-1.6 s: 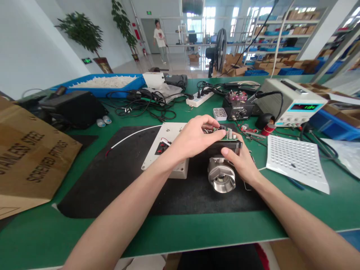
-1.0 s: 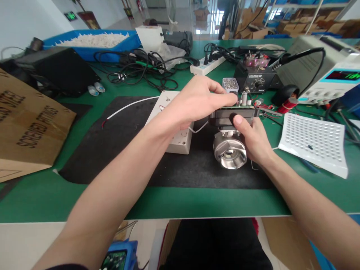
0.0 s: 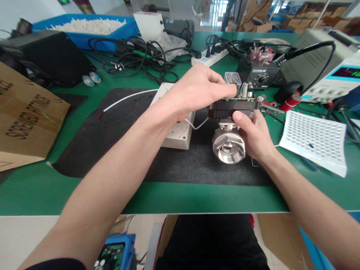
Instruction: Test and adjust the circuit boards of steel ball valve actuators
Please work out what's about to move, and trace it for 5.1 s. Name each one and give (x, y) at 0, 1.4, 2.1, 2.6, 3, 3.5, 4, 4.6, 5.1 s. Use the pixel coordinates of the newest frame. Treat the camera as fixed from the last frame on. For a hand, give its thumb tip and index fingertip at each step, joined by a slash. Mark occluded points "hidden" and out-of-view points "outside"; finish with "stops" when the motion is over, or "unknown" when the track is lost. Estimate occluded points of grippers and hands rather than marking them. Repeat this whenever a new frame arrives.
left hand: (234, 91)/(224, 103) (242, 54)/(228, 94) (238, 95)/(229, 101) (234, 95)/(229, 99) (234, 94)/(228, 102) (236, 95)/(229, 102) (235, 94)/(232, 101) stops
right hand: (239, 115)/(239, 93) (234, 115)/(241, 96) (234, 112)/(234, 97) (236, 112)/(235, 96) (234, 113)/(235, 95) (236, 113)/(234, 96) stops

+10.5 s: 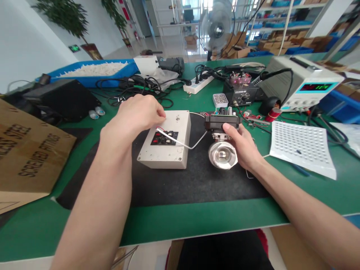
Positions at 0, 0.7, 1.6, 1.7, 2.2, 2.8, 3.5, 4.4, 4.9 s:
steel ball valve actuator with green circuit board: (223, 136) (223, 136) (223, 136) (223, 136) (223, 136) (222, 136) (228, 143) (220, 144) (215, 150)
left hand: (161, 121)/(162, 119) (166, 122)/(164, 119) (168, 122)/(164, 119) (167, 122)/(164, 119) (166, 122)/(164, 119) (163, 121)/(163, 120) (206, 148)/(215, 103) (222, 170)/(221, 117) (216, 131)/(226, 134)
right hand: (226, 124)/(225, 123) (227, 125)/(226, 121) (226, 125)/(226, 122) (226, 126)/(226, 122) (226, 125)/(226, 123) (226, 125)/(226, 123) (234, 137)/(224, 134) (247, 156)/(217, 123) (227, 176)/(218, 128)

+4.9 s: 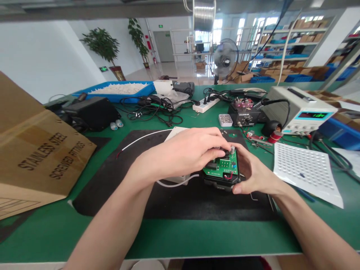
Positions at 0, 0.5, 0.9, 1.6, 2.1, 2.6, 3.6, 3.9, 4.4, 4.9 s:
steel ball valve actuator with green circuit board: (221, 167) (223, 168) (223, 168) (226, 171) (226, 173) (222, 166) (216, 164) (216, 164) (218, 169) (228, 172)
thin silver hex key: (251, 195) (251, 195) (251, 195) (251, 195) (251, 195) (251, 195) (249, 188) (250, 202) (259, 200) (270, 198)
left hand: (223, 152)/(231, 154) (221, 155)/(225, 156) (220, 157)/(225, 157) (228, 161)/(228, 165) (219, 157)/(233, 165) (222, 149)/(230, 150) (214, 146)/(218, 147) (213, 146)/(219, 151) (211, 166)/(217, 153) (221, 172)/(225, 157)
right hand: (232, 192)/(224, 148) (234, 193)/(224, 149) (236, 193)/(223, 147) (238, 198)/(225, 150) (239, 200)/(224, 150) (236, 174)/(228, 145) (244, 233)/(248, 204) (246, 258)/(248, 222) unknown

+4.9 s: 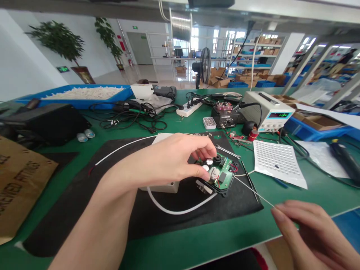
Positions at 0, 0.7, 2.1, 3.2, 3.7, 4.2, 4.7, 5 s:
thin silver hex key: (255, 192) (244, 187) (236, 184) stops
left hand: (211, 175)/(213, 160) (213, 176)/(215, 161) (214, 177)/(215, 162) (213, 176)/(214, 162) (215, 178)/(216, 163) (215, 179)/(215, 163) (214, 182)/(216, 164) (216, 183)/(219, 165)
right hand: (276, 219)/(278, 215) (258, 204)/(259, 202) (253, 202)/(250, 199) (254, 206)/(246, 196) (255, 191)/(250, 192) (263, 209)/(252, 199) (251, 203)/(246, 195) (250, 199)/(242, 200)

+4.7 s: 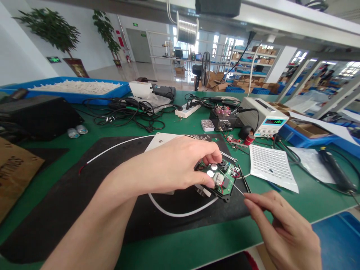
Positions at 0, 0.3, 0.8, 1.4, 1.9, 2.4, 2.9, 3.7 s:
right hand: (249, 206)/(245, 198) (249, 201)/(240, 203) (246, 212)/(243, 203) (252, 214)/(250, 214) (244, 211)/(257, 209) (247, 207)/(257, 207) (248, 204)/(257, 207) (244, 204)/(256, 203)

